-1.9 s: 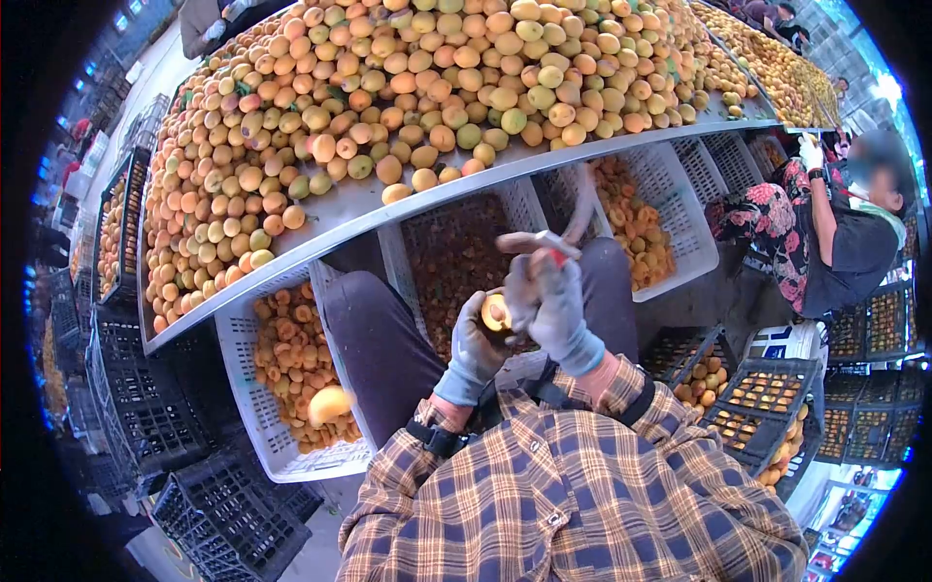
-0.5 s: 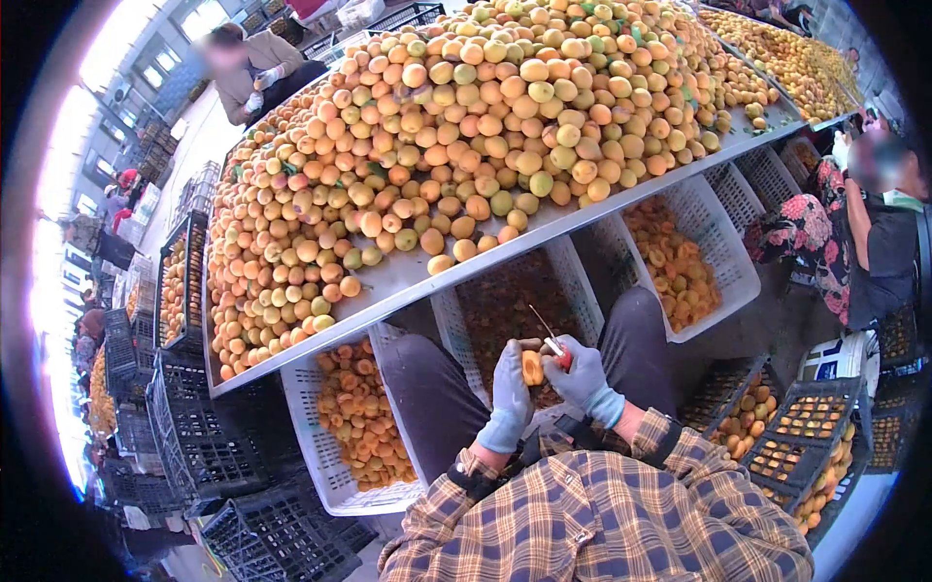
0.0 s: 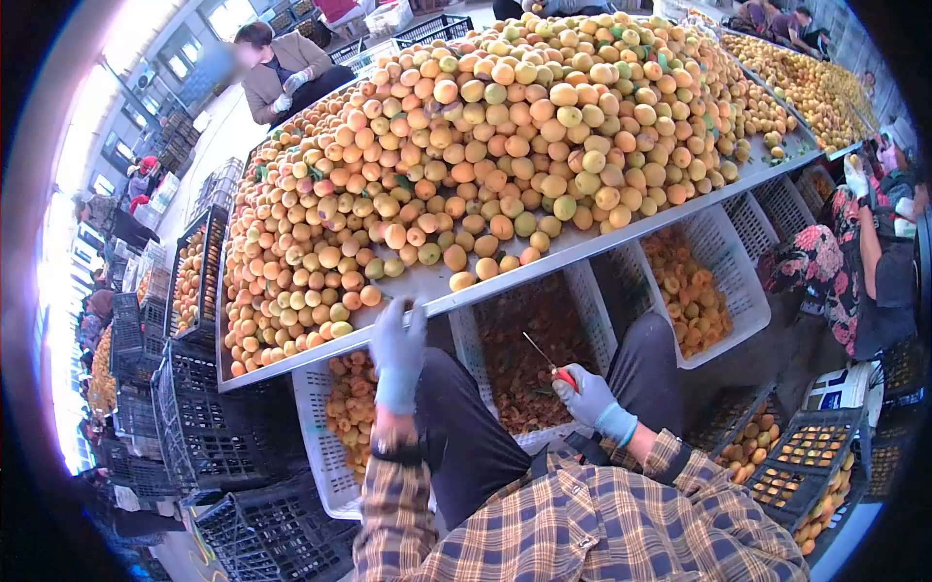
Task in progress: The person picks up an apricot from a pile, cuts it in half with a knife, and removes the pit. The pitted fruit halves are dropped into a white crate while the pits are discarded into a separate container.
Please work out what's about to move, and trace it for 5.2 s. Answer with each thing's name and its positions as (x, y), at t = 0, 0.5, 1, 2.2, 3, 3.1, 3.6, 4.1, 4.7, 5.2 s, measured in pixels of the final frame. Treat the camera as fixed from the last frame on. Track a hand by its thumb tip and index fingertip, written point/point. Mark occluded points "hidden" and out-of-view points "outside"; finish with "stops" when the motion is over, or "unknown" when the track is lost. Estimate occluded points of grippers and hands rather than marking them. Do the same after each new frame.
red-handled knife: (552, 367) (568, 367) (583, 378) (568, 397) (567, 374) (567, 371) (566, 359) (565, 359) (570, 375) (563, 393)
yellow-orange apricot: (462, 281) (478, 316) (560, 381) (549, 376) (541, 374) (542, 376) (536, 375) (540, 371) (548, 361) (547, 373)
left hand: (420, 307)/(409, 303) (458, 313)/(476, 291) (546, 376)/(563, 354) (539, 374)/(541, 358) (533, 373)/(541, 352) (531, 376)/(537, 353) (531, 367)/(547, 367) (529, 360)/(550, 364) (541, 354)/(551, 347) (532, 364)/(556, 366)
right hand: (554, 384)/(562, 374) (573, 383)/(560, 385) (589, 395)/(580, 403) (567, 410)/(574, 415) (563, 413)/(568, 401) (559, 409)/(558, 401) (570, 379)/(565, 375) (567, 376)/(562, 378) (569, 386)/(565, 389) (559, 401)/(568, 399)

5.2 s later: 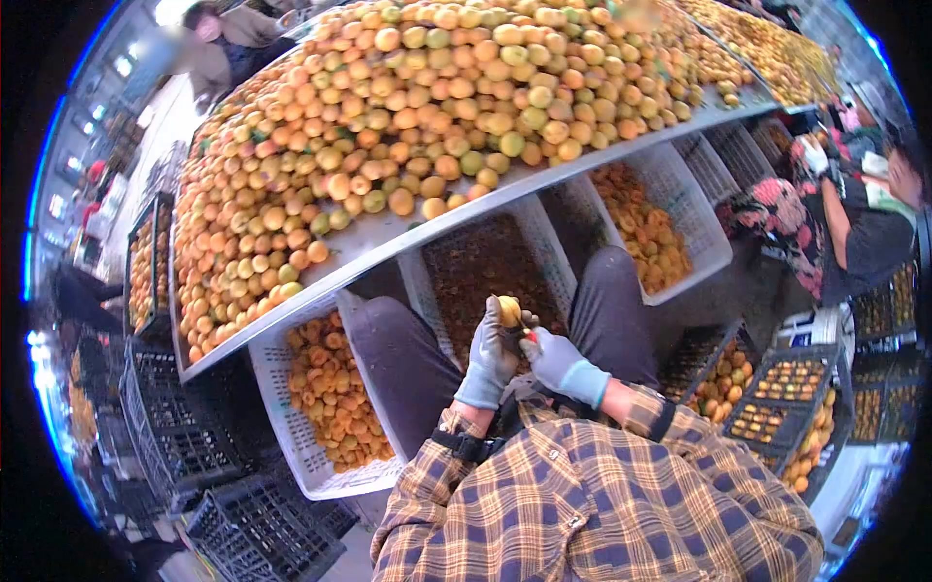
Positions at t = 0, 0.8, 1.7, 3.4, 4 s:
red-handled knife: (526, 330) (522, 334) (537, 322) (542, 296) (521, 291)
yellow-orange apricot: (507, 310) (495, 316) hidden (523, 330) (480, 302)
left hand: (490, 300)/(515, 301) (472, 303)/(510, 310) (510, 313)/(532, 313) (500, 311)/(532, 308) (454, 294)/(474, 277)
right hand: (523, 339)/(532, 337) (524, 345)/(534, 339) (534, 344)/(544, 330) (521, 320)/(518, 328) (494, 315)/(495, 300)

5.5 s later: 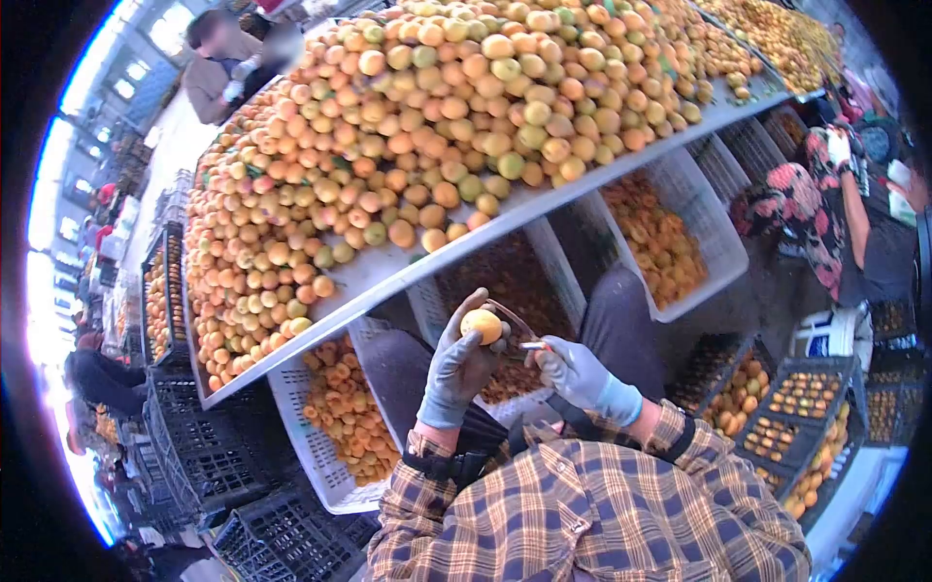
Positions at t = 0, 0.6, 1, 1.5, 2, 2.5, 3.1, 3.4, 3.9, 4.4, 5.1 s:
red-handled knife: (532, 339) (545, 372) (540, 365) (543, 348) (544, 350) (535, 357) (536, 359) (548, 353) (545, 342) (528, 342) (526, 337)
yellow apricot: (481, 326) (524, 361) (525, 351) (531, 338) (530, 341) (522, 337) (519, 348) (508, 344) (528, 347) (511, 350) (522, 354)
left hand: (478, 335)/(483, 296) (521, 369)/(523, 338) (502, 347)/(529, 337) (511, 335)/(541, 331) (524, 341)/(527, 334) (501, 331)/(532, 333) (497, 338)/(526, 340) (483, 337)/(516, 336) (505, 339)/(534, 339) (491, 346)/(513, 343) (494, 348)/(525, 342)
right hand: (540, 357)/(532, 362) (547, 388)/(554, 384) (540, 379)/(544, 378) (543, 361)/(547, 365) (540, 359)/(540, 369) (536, 369)/(538, 370) (534, 373)/(537, 371) (544, 372)/(547, 370) (544, 360)/(548, 356) (523, 360)/(524, 356) (518, 368)/(521, 329)

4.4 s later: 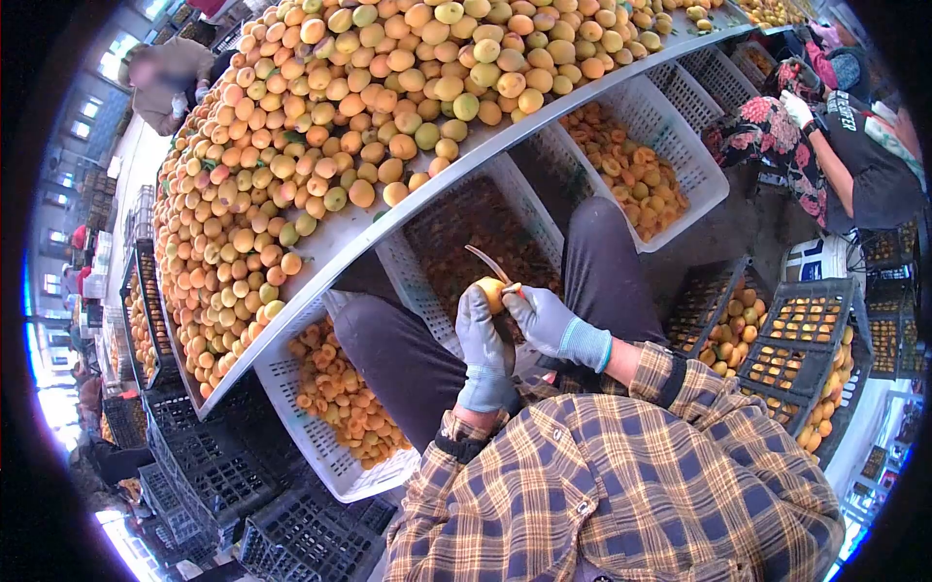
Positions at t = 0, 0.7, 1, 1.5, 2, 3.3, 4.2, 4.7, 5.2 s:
red-handled knife: (507, 282) (503, 275) (502, 325) (486, 309) (536, 254) (534, 259) (511, 275) (507, 280) (532, 288)
yellow apricot: (489, 294) (502, 295) (509, 328) (492, 315) (502, 298) (522, 341) (293, 380) hidden hidden
orange apricot: (290, 263) (290, 263) (290, 263) (290, 263) (290, 263) (290, 263) (290, 263) (295, 247) (484, 283)
left hand: (468, 292)/(490, 286) (471, 293)/(504, 283) (480, 298)/(518, 302) (469, 301)/(495, 301) (461, 304)/(499, 291) (508, 303)/(532, 314) (296, 367)/(281, 358) (302, 251)/(288, 240) (470, 295)/(486, 259)
right hand: (504, 301)/(505, 298) (499, 310)/(497, 268) (510, 345)/(496, 295) (484, 329)/(487, 295) (533, 272)/(516, 293) (499, 287)/(506, 302) (509, 304)/(512, 275) (506, 304)/(511, 301) (549, 304)/(537, 323)

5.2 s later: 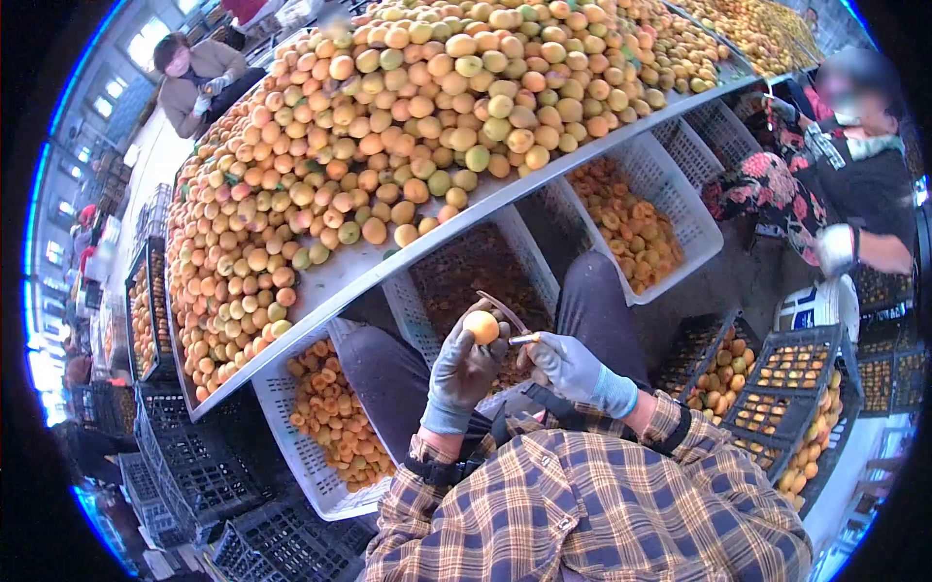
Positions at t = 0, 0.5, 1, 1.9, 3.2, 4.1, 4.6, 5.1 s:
red-handled knife: (523, 333) (524, 355) (522, 343) (520, 342) (515, 353) (492, 342) (516, 313) (554, 285)
orange apricot: (481, 326) (494, 333) (500, 333) (494, 323) (478, 331) (494, 345) (490, 339) (517, 358)
left hand: (467, 335)/(484, 305) (481, 341)/(494, 313) (492, 338)/(507, 315) (476, 319)/(498, 311) (454, 328)/(491, 321) (482, 332)/(506, 332) (459, 329)/(489, 319) (491, 331)/(526, 327)
right hand: (536, 349)/(525, 365) (531, 369)/(535, 376) (522, 360)/(527, 370) (518, 354)/(522, 368) (514, 366)/(527, 363) (502, 360)/(504, 341) (511, 323)/(496, 327) (524, 312)/(513, 305)

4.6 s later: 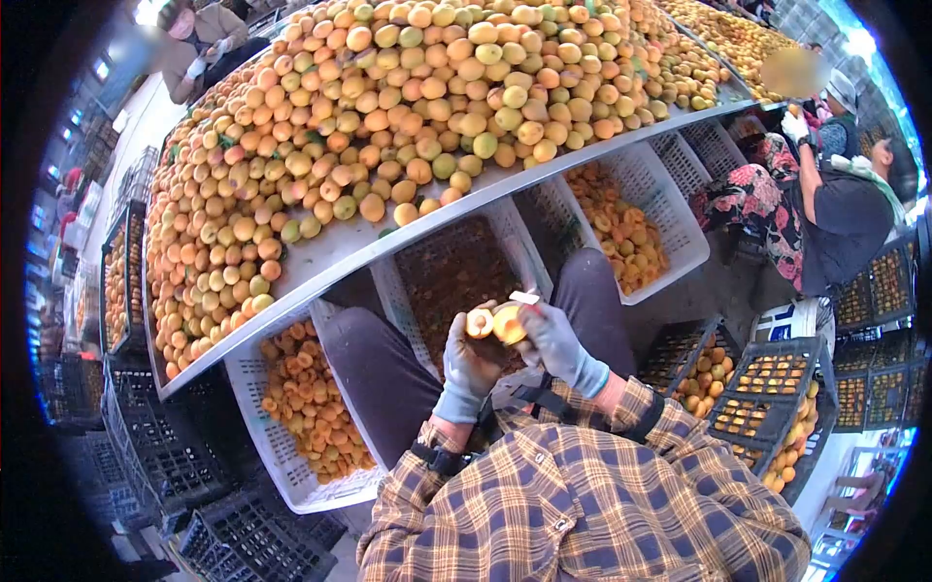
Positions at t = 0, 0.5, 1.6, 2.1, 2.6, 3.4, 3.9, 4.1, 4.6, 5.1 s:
red-handled knife: (526, 297) (571, 268) (557, 302) (575, 258) (498, 314) (489, 311) (540, 275) (543, 272) (547, 271) (515, 288)
orange apricot: (495, 323) (523, 344) (522, 376) (517, 351) (501, 348) (486, 338) (499, 313) (496, 300) (373, 309) hidden
left hand: (461, 312)/(493, 303) (498, 315)/(532, 313) (514, 330)/(530, 342) (493, 310)/(529, 326) (480, 317)/(496, 312) (471, 306)/(485, 302) (492, 296)/(517, 292) (499, 296)/(494, 279) (374, 300)/(361, 282) (387, 201)/(359, 207)
right hand: (522, 306)/(502, 311) (541, 294)/(530, 286) (522, 317)/(518, 318) (551, 273)/(541, 286) (497, 343)/(501, 324) (495, 337)/(490, 320) (525, 290)/(517, 287) (529, 285)/(524, 285) (535, 285)/(530, 285) (509, 304)/(512, 306)

